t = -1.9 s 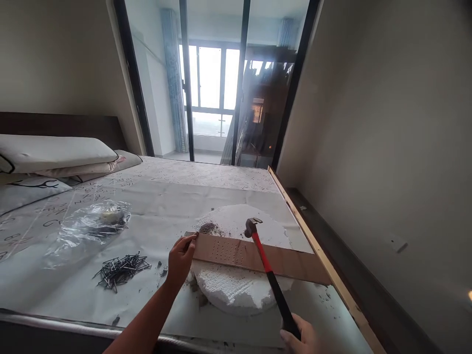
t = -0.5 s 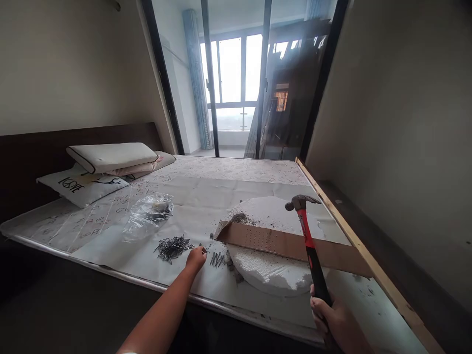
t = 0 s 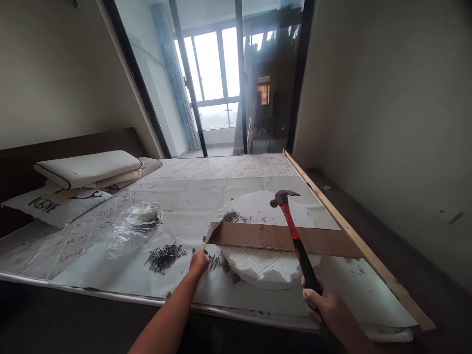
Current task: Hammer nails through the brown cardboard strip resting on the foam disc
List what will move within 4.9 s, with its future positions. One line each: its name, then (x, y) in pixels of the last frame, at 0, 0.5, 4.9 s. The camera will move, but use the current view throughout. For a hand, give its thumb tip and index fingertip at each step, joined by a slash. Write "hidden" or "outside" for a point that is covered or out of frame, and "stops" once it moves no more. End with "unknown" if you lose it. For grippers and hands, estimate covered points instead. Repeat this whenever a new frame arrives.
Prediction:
red and black claw hammer: (298, 245) (302, 237) (298, 256)
thin metal nail: (207, 258) (238, 245) hidden
left hand: (207, 260)/(208, 254) (236, 239)/(237, 236) (203, 266)/(206, 261)
right hand: (302, 289)/(302, 287) (308, 282)/(308, 279) (308, 301)/(308, 302)

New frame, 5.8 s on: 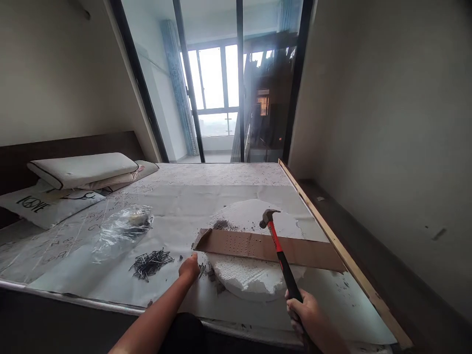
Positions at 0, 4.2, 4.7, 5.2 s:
red and black claw hammer: (282, 258) hidden hidden (286, 274)
left hand: (195, 268)/(198, 260) (259, 237)/(260, 237) (217, 237)/(210, 246) (190, 275)/(193, 274)

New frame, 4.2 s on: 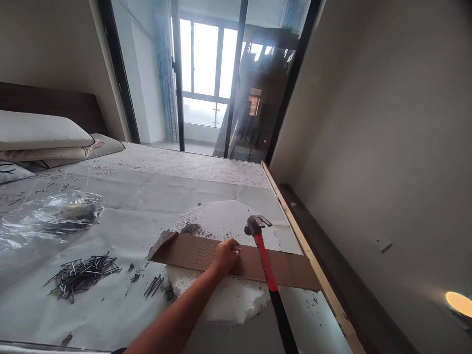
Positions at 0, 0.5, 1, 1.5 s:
left hand: (235, 252)/(235, 253) (180, 257)/(167, 268) (136, 300)/(140, 298) (144, 294)/(146, 290)

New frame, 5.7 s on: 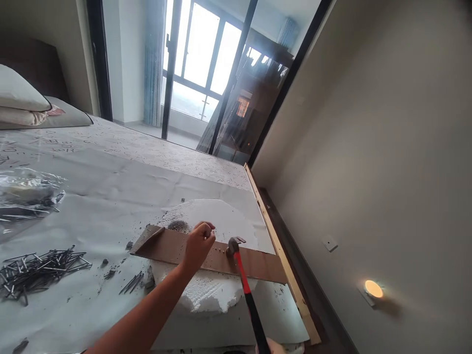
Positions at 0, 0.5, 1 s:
left hand: (211, 236)/(205, 240) (119, 275)/(118, 278) (120, 295)/(125, 295)

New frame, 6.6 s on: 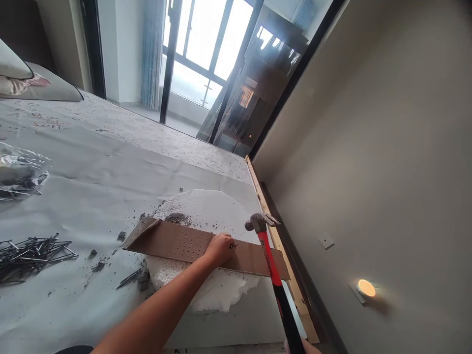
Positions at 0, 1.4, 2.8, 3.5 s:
red and black claw hammer: hidden (251, 302) (233, 279) (283, 281)
left hand: (232, 249)/(235, 251) (169, 292)/(174, 290) (114, 296)/(120, 291) (131, 278)/(133, 281)

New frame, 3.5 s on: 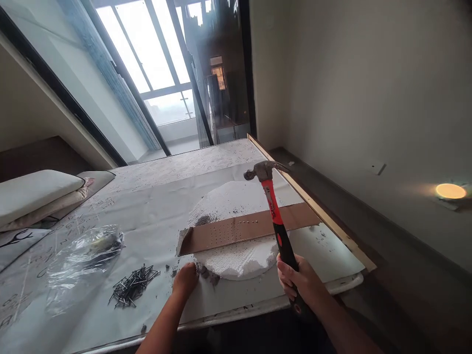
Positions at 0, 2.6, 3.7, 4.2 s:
left hand: (193, 272)/(195, 274) (255, 222)/(259, 224) stops

